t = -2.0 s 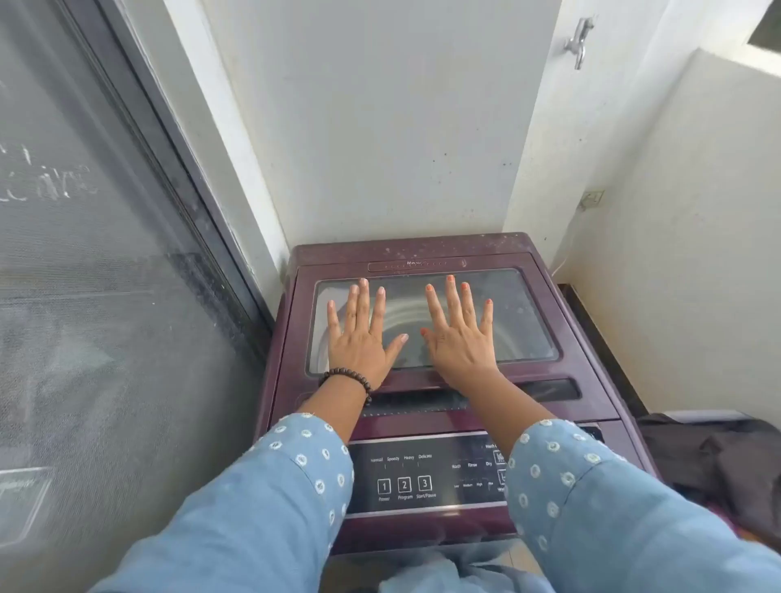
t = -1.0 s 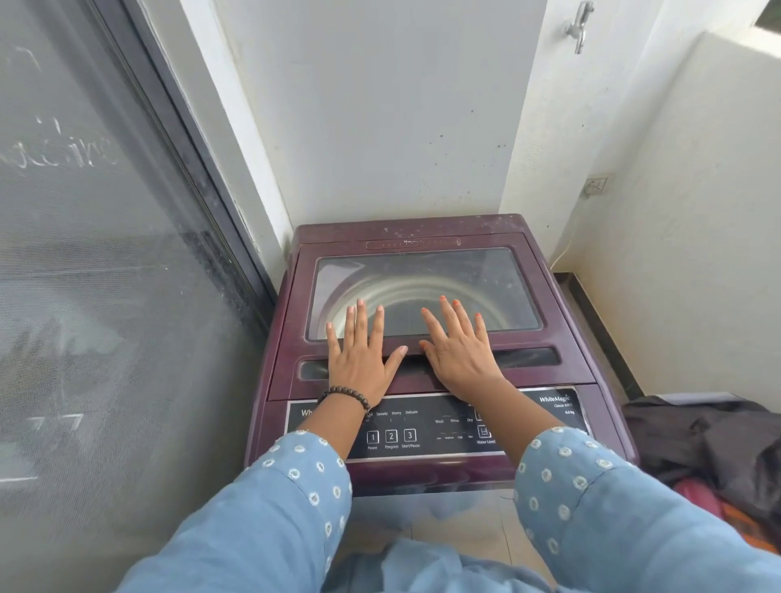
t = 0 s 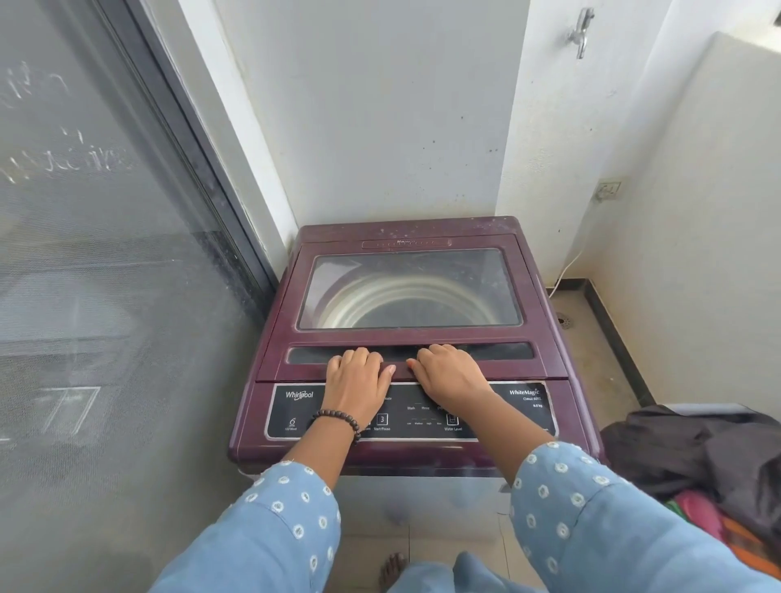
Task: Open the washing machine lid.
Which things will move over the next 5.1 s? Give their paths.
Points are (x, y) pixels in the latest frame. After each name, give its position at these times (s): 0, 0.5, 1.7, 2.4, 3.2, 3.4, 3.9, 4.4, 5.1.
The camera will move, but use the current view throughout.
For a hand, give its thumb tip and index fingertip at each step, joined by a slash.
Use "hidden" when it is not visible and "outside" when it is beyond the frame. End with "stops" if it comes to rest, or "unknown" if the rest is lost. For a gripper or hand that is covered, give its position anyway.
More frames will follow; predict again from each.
maroon washing machine lid with glass window: (410, 296) (410, 273) (403, 207) (405, 170) (398, 157) (398, 159) (399, 162) stops
left hand: (388, 363)/(377, 367) (378, 311)/(369, 328) (370, 152)/(356, 111) (376, 76)/(360, 72) (379, 83)/(371, 77) (380, 90)/(371, 74) (379, 89)/(373, 73) (381, 93)/(373, 73) (389, 204)/(371, 180)
right hand: (410, 355)/(425, 363) (398, 333)/(432, 328) (398, 159)/(409, 97) (427, 73)/(439, 67) (434, 53)/(435, 71) (435, 66)/(434, 75) (434, 85)/(433, 66) (434, 88)/(435, 68) (413, 203)/(426, 170)

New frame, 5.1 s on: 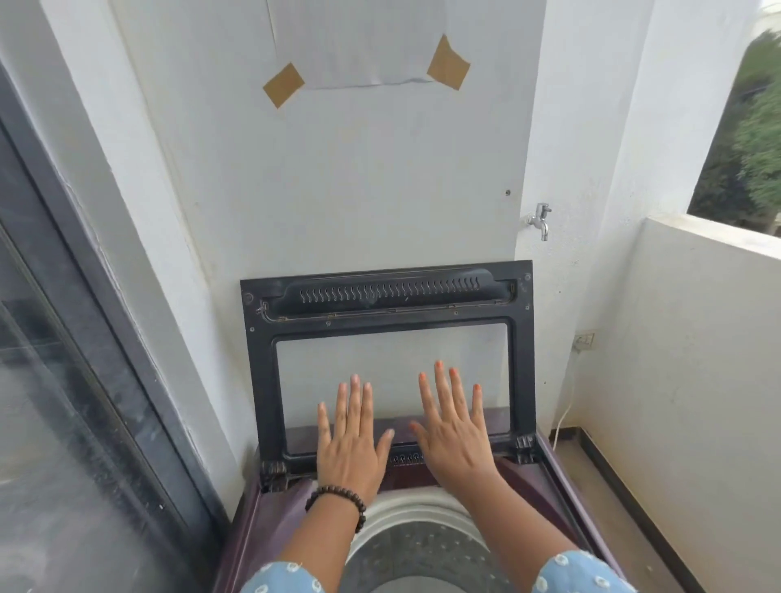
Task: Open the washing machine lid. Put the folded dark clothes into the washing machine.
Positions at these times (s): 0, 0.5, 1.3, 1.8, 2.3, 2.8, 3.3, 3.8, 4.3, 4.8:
left hand: (385, 424)/(359, 389) (408, 570)/(379, 519) (502, 566)/(466, 514) (681, 564)/(627, 497) outside outside outside outside outside outside
right hand: (415, 422)/(428, 377) (436, 590)/(447, 521) (525, 586)/(534, 536) (723, 574)/(725, 517) outside outside outside outside outside outside

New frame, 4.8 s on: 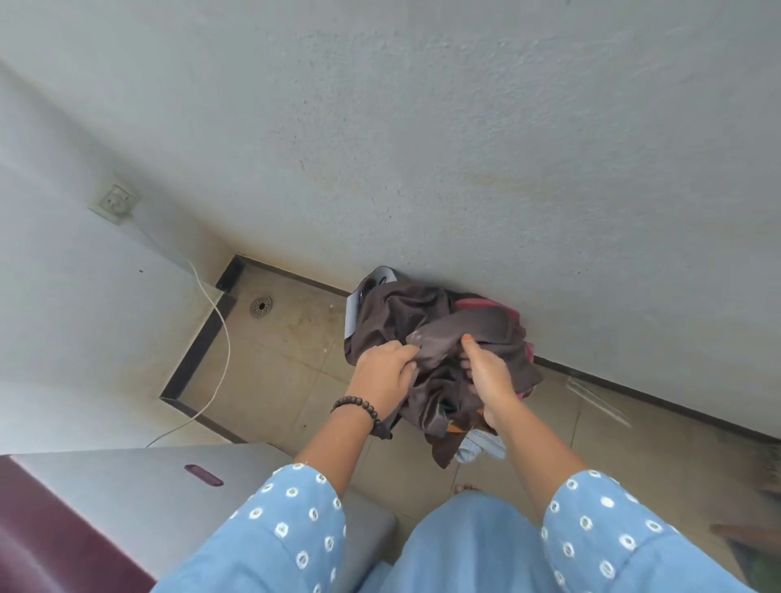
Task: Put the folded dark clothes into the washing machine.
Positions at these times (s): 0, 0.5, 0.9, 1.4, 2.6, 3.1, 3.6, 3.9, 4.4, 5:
dark brown satin cloth: (439, 348) (430, 370) (427, 369) (405, 400) (385, 398) (388, 385) (368, 364) (380, 383) (371, 383) (353, 374)
left hand: (410, 357)/(413, 354) (385, 380)/(399, 390) (369, 344)/(366, 334) (325, 309)/(345, 338) (110, 304)/(211, 305) (245, 308)/(263, 303) (13, 290)/(80, 307) (202, 296)/(238, 269) (247, 301)/(241, 327) (67, 286)/(150, 265)
right hand: (464, 339)/(456, 354) (435, 349)/(419, 330) (357, 452)/(325, 424) (374, 387)/(391, 287) (262, 352)/(238, 364) (255, 312)/(274, 312) (366, 301)/(361, 315) (260, 320)/(233, 332) (273, 342)/(270, 318) (338, 308)/(342, 323)

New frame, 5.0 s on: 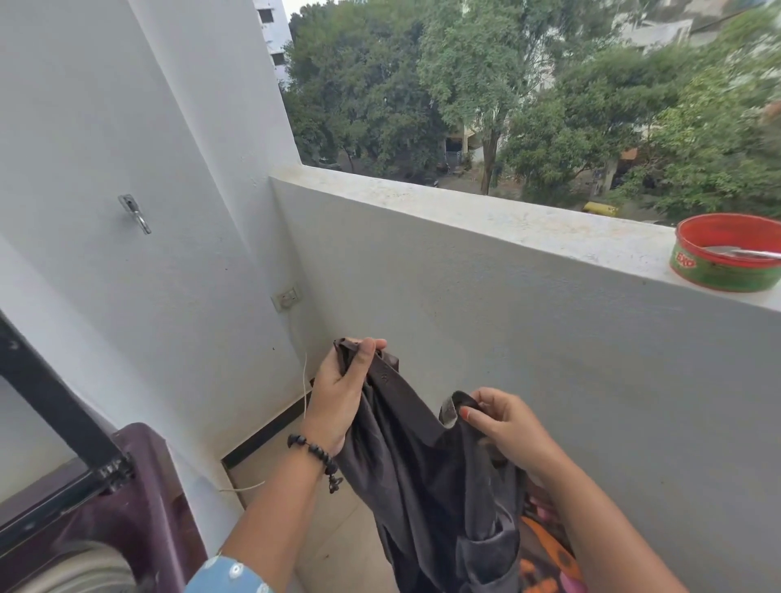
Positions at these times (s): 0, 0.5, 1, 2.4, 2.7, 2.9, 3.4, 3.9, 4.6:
dark brown satin cloth: (433, 483) (445, 486) (442, 486) (435, 480) (436, 475) (437, 474) (436, 467) (435, 459) (442, 393)
left hand: (369, 339)/(384, 343) (448, 408)/(419, 367) (393, 370)/(397, 368) (427, 393)/(421, 361) (403, 360)/(402, 340) (399, 356)/(394, 343) (420, 355)/(414, 334) (395, 337)/(389, 324) (339, 290)/(349, 282)
right hand: (460, 410)/(460, 420) (421, 373)/(421, 372) (420, 421)/(427, 412) (436, 357)/(441, 342) (440, 463)/(436, 396) (452, 441)/(452, 433) (435, 372)/(435, 367) (426, 373)/(440, 317) (448, 377)/(443, 381)

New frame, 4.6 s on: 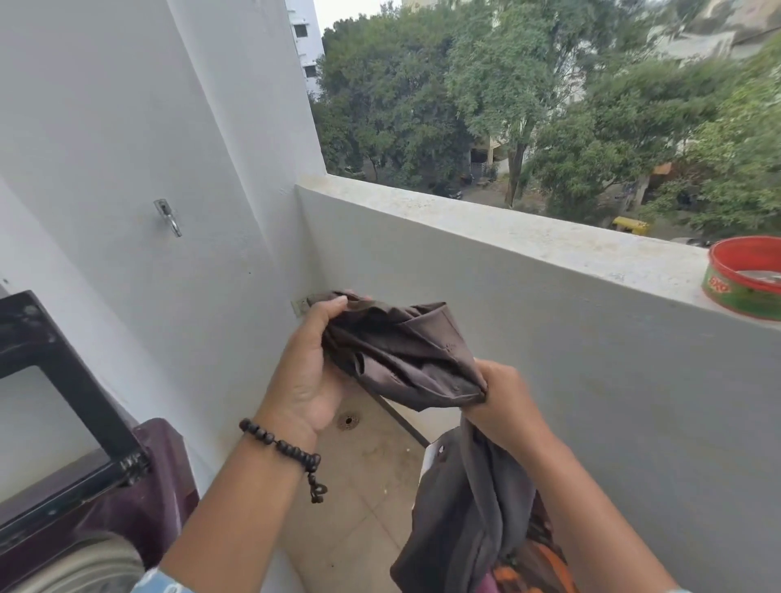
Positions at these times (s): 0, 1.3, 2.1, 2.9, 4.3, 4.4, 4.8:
dark brown satin cloth: (454, 410) (464, 391) (412, 379) (409, 408) (412, 414) (412, 427) (412, 475)
left hand: (355, 301)/(365, 294) (399, 355)/(406, 315) (360, 286)/(362, 273) (416, 403)/(407, 290) (349, 449)/(314, 348) (367, 450)/(304, 321) (418, 445)/(402, 345)
right hand: (462, 393)/(456, 397) (500, 346)/(490, 332) (407, 410)/(407, 370) (409, 349)/(410, 336) (432, 392)/(430, 381) (432, 398)/(420, 395) (404, 425)/(385, 386)

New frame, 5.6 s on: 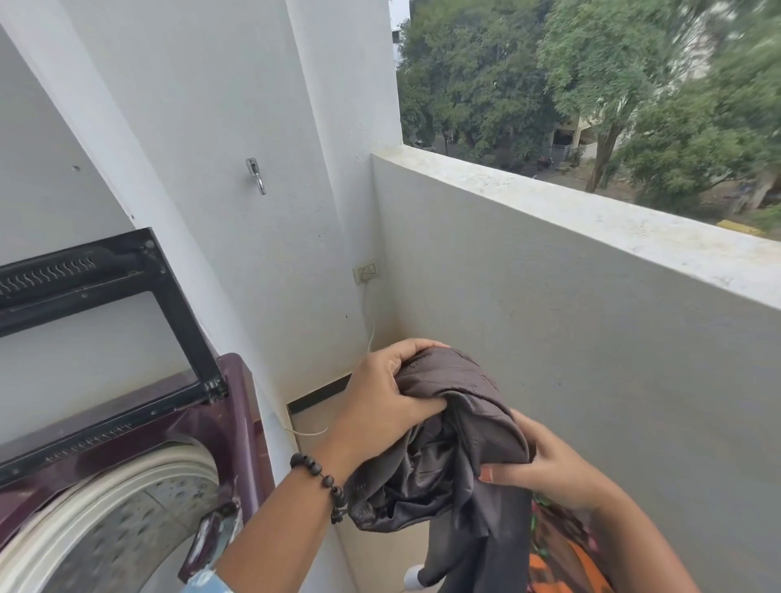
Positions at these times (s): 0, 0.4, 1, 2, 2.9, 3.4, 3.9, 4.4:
dark brown satin cloth: (442, 446) (442, 448) (409, 433) (342, 421) (361, 405) (437, 324) (491, 354) (502, 350)
left hand: (441, 399)/(447, 353) (431, 403)/(436, 355) (403, 387)/(402, 339) (296, 397)/(295, 332) (339, 319)/(337, 273) (353, 255)/(335, 226) (491, 392)/(418, 238) (471, 292)/(436, 225)
right hand: (479, 476)/(465, 412) (509, 435)/(492, 415) (471, 389)/(456, 369) (381, 425)/(382, 379) (392, 415)/(418, 302) (482, 368)/(478, 317) (507, 328)/(486, 262) (575, 344)/(522, 229)

